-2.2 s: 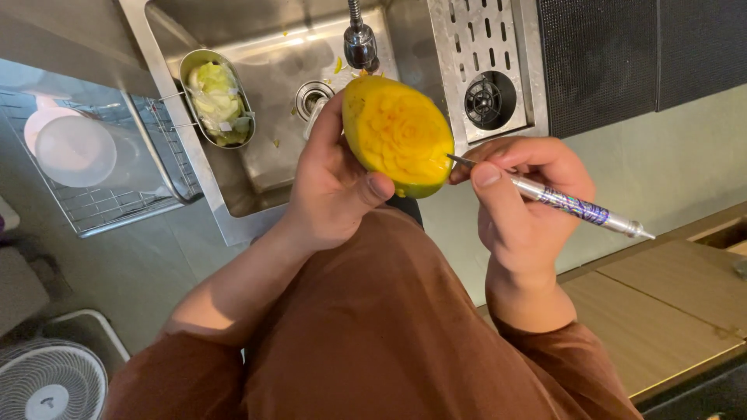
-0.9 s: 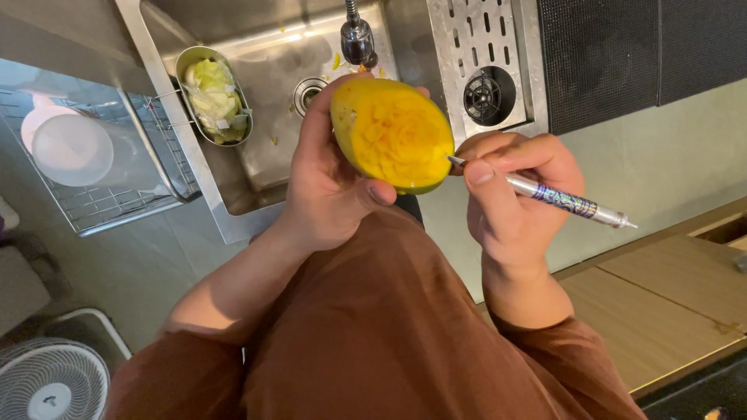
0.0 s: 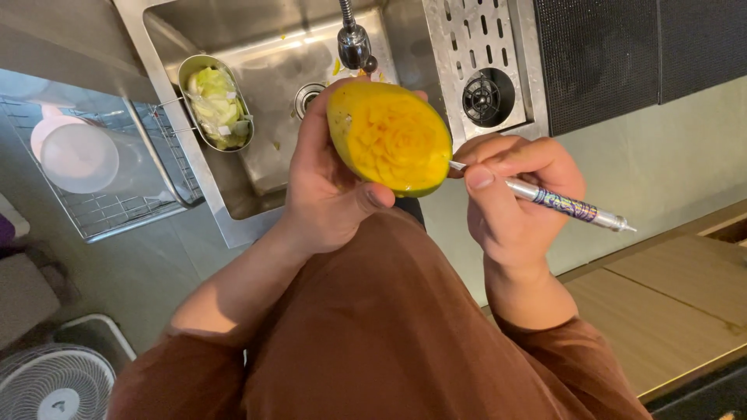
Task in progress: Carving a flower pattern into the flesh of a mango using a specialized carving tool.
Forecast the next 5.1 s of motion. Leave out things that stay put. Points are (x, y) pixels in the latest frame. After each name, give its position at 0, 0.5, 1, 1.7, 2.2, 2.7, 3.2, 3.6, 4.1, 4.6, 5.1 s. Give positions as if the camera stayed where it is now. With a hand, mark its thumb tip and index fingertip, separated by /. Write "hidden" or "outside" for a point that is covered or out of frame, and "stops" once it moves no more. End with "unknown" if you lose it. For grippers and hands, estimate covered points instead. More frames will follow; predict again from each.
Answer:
silver carving knife with patterned handle: (543, 196) (536, 196) (533, 202) (542, 200) (541, 196) (537, 193) (538, 195) (541, 197) (538, 201) (518, 233) (499, 245)
left hand: (383, 202)/(358, 87) (377, 186)/(365, 89) (377, 186)/(367, 89) (387, 204)/(368, 93) (384, 204)/(366, 91) (380, 188)/(372, 91) (384, 183)/(375, 87) (383, 184)/(377, 89) (385, 193)/(376, 82) (383, 193)/(360, 83) (371, 196)/(351, 84)
right hand: (475, 171)/(493, 178) (473, 173)/(491, 177) (471, 174)/(490, 180) (489, 174)/(503, 177) (483, 168)/(497, 177) (473, 170)/(491, 174) (471, 169)/(490, 176) (470, 170)/(489, 179) (489, 179)/(497, 182) (461, 186)/(485, 186) (456, 186)/(480, 196)

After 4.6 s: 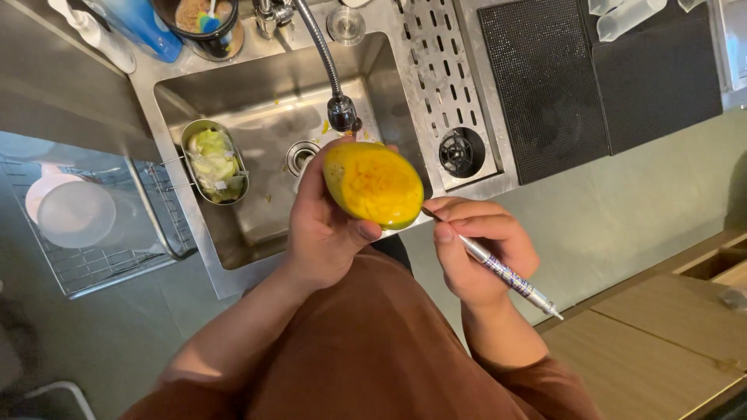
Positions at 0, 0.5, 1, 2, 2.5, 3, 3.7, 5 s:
carved mango: (373, 186) (365, 186) (367, 179) (370, 177) (364, 175) stops
silver carving knife with patterned handle: (491, 262) (476, 274) (471, 262) (464, 260) (463, 255) (459, 258) (457, 260) (467, 254)
left hand: (372, 230)/(350, 139) (362, 232)/(343, 140) (366, 224)/(348, 136) (368, 220)/(351, 138) (361, 214)/(346, 141) (359, 211)/(348, 142) (348, 202)/(352, 136) (346, 203)/(356, 137)
right hand: (440, 223)/(460, 223) (435, 224)/(456, 231) (430, 215)/(450, 220) (422, 209)/(442, 215) (423, 210)/(445, 214) (421, 214)/(442, 218) stops

